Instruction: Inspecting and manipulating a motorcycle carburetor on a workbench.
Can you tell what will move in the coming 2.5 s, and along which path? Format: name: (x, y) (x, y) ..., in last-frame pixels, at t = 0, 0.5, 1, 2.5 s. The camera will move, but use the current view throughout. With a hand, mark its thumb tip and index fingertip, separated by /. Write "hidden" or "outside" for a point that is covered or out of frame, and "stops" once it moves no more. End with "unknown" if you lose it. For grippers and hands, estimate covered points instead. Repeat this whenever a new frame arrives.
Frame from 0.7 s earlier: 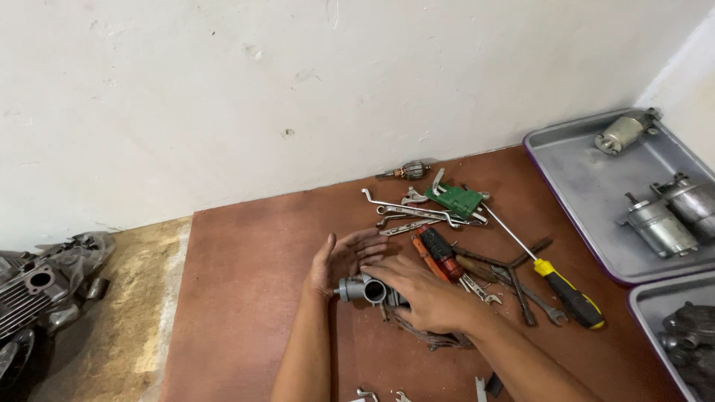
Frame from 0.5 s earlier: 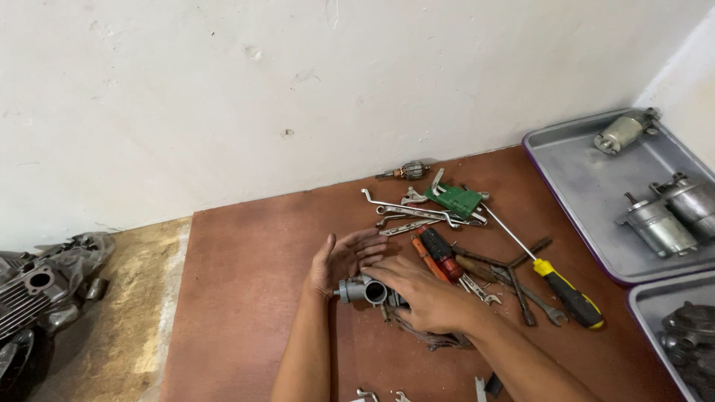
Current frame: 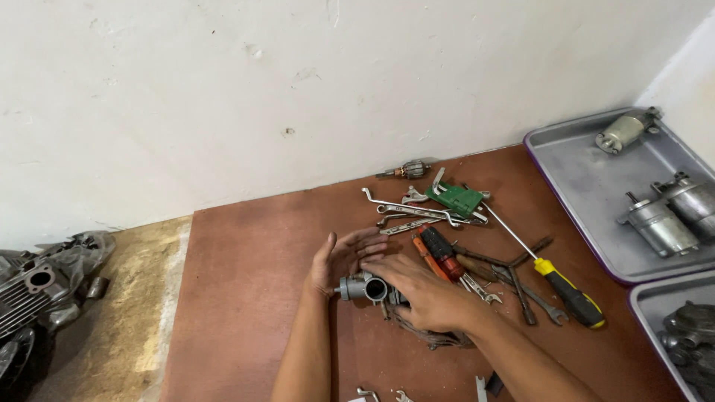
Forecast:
grey metal motorcycle carburetor: (378, 291) (375, 288) (377, 291) (394, 280)
right hand: (402, 311)/(365, 264) (390, 319)/(366, 266) (388, 314)/(367, 271) (398, 307)/(396, 264)

